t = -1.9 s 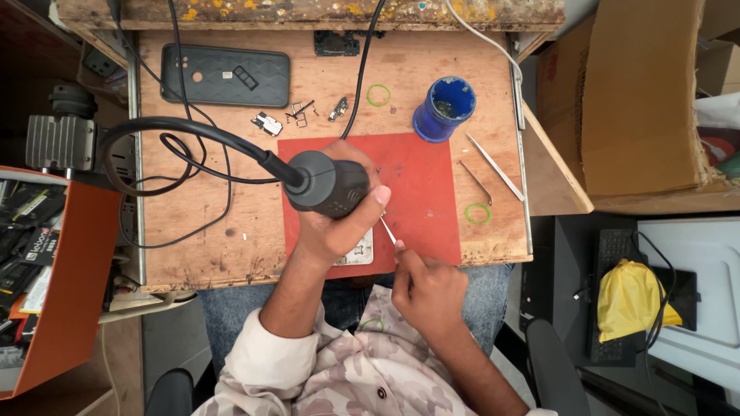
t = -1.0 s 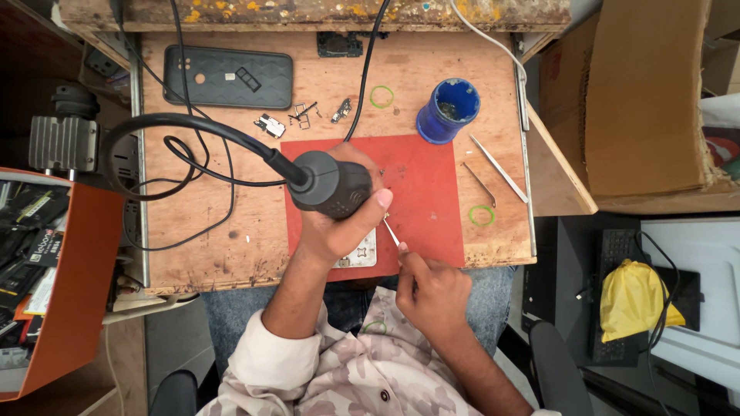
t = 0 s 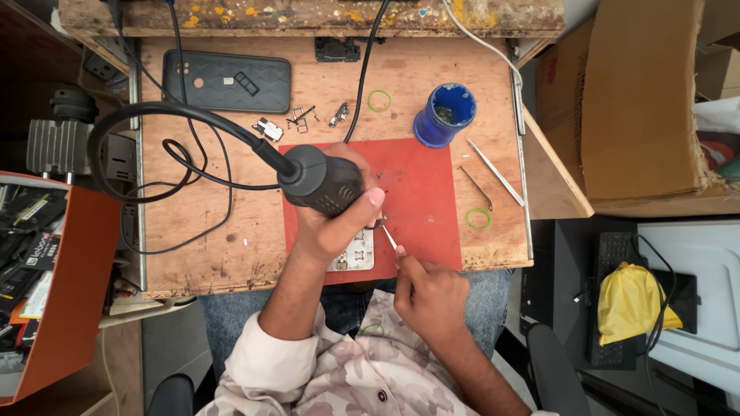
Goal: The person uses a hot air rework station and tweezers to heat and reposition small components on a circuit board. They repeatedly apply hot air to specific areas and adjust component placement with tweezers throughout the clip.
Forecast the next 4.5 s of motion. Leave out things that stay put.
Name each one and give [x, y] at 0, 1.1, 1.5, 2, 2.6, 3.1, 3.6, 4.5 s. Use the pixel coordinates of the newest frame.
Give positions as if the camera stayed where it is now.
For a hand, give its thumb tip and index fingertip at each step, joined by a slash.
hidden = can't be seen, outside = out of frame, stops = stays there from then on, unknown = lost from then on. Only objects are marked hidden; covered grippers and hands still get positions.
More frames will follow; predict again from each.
black hot air gun: [323, 181] [330, 185] [327, 187] [325, 187] [324, 188] [323, 189] [203, 196] [176, 195]
pointed metal tweezers: [395, 245] [395, 245] [395, 245] [396, 245] [398, 246] [397, 246] [396, 266] [396, 258]
left hand: [378, 192]/[364, 183] [381, 197]/[370, 187] [378, 197]/[367, 192] [378, 198]/[366, 191] [379, 197]/[367, 190] [378, 192]/[366, 183] [241, 176]/[233, 170] [201, 172]/[199, 168]
right hand: [405, 265]/[401, 263] [406, 265]/[401, 262] [406, 265]/[401, 264] [406, 265]/[401, 262] [407, 265]/[402, 261] [406, 265]/[402, 264] [401, 279]/[402, 261] [401, 269]/[402, 257]

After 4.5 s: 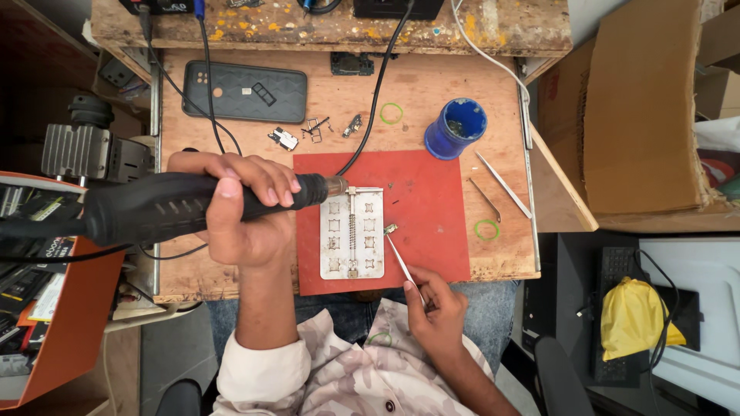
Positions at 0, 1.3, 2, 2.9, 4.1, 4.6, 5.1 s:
pointed metal tweezers: [405, 269] [404, 256] [407, 256] [406, 259] [407, 246] [408, 244] [418, 240]
left hand: [228, 181]/[225, 176] [213, 182]/[214, 178] [218, 182]/[218, 177] stops
right hand: [409, 281]/[411, 269] [405, 266]/[402, 274] [408, 267]/[404, 273] [406, 271]/[401, 279] [406, 254]/[413, 254] [409, 253]/[416, 254] [422, 250]/[421, 252]

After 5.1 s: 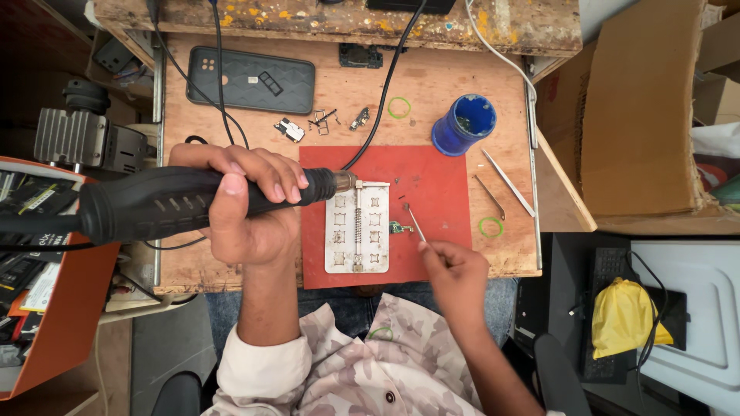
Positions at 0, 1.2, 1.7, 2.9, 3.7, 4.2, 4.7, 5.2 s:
black hot air gun: [203, 199] [208, 205] [222, 210] [228, 210] [235, 209] stops
pointed metal tweezers: [421, 237] [474, 231] [482, 245] stops
flat metal scraper: [490, 196] [490, 196] [513, 168] [465, 199] [421, 247] [421, 248] [422, 254] [415, 254]
tiny silver component: [407, 206] [435, 223] stops
left hand: [231, 178]/[231, 171] [238, 182]/[237, 175] [254, 192]/[249, 183] [259, 195]/[254, 184] [269, 193]/[264, 185] stops
right hand: [424, 247]/[423, 249] [482, 234]/[491, 234] [520, 182]/[527, 173] [489, 203]/[478, 204] [425, 252]/[425, 244] [425, 254]/[425, 245] [423, 262]/[428, 263] [410, 259]/[416, 266]

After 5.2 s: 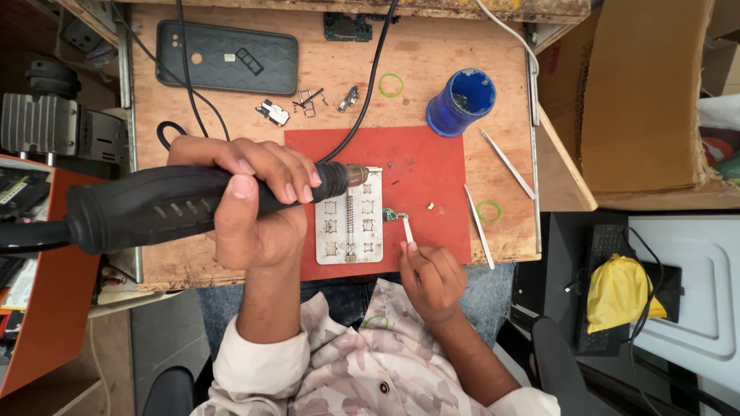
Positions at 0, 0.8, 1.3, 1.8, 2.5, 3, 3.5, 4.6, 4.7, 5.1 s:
right hand: [404, 242]/[410, 249] [403, 240]/[407, 247] [401, 240]/[403, 249] [400, 239]/[407, 249] [398, 244]/[403, 249] [403, 240]/[411, 246] [402, 241]/[408, 248] [424, 252]/[424, 251] [421, 250]/[425, 249] [410, 242]/[417, 236]

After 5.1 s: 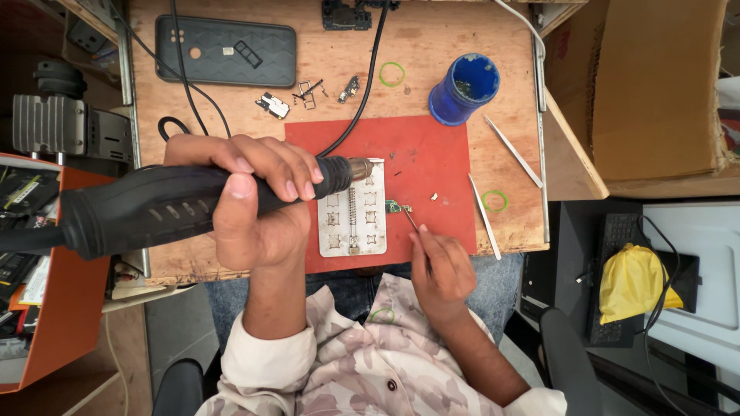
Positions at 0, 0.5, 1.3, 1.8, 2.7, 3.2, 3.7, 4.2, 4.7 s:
flat metal scraper: [415, 228] [410, 228] [409, 225] [409, 226] [409, 229] [413, 230] [413, 230] [451, 224] [494, 87]
right hand: [415, 234]/[422, 228] [410, 236]/[412, 235] [408, 231]/[412, 233] [407, 242]/[410, 235] [415, 269]/[407, 241] [427, 266]/[414, 244] [428, 269]/[415, 245] [464, 250]/[457, 232] [520, 107]/[525, 101]

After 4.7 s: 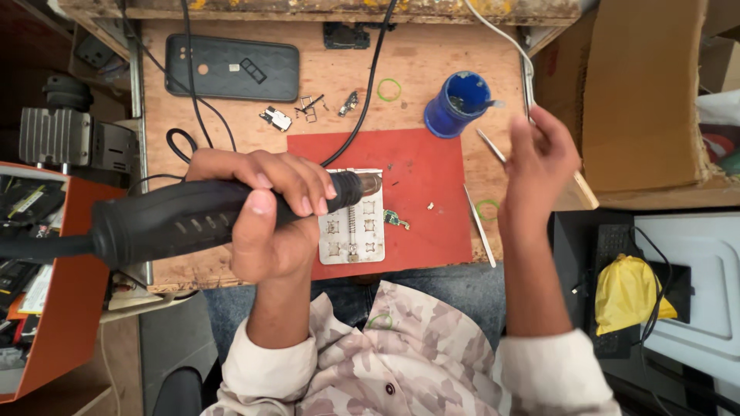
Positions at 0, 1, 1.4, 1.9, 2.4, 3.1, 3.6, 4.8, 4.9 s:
black hot air gun: [225, 211] [225, 211] [219, 209] [214, 221] [212, 223] [231, 215] [232, 213] [171, 225] [172, 224]
pointed metal tweezers: [480, 226] [480, 226] [480, 226] [480, 226] [480, 226] [475, 233] [471, 233] [456, 235] [456, 235]
silver circuit board holder: [351, 217] [351, 217] [351, 217] [353, 220] [366, 224] stops
left hand: [263, 197]/[257, 184] [262, 194]/[259, 184] [254, 194]/[251, 184] [248, 205]/[246, 191] [248, 205]/[247, 191] [269, 201]/[265, 188] [266, 197]/[261, 185] [131, 219]/[146, 201] [135, 219]/[149, 202]
right hand: [513, 125]/[518, 120] [415, 220]/[415, 214] [387, 248]/[408, 233] [346, 228]/[364, 240] [362, 236]/[381, 247] [472, 234]/[484, 234] [470, 238]/[477, 237] [462, 247]/[458, 226] [460, 246]/[457, 225]

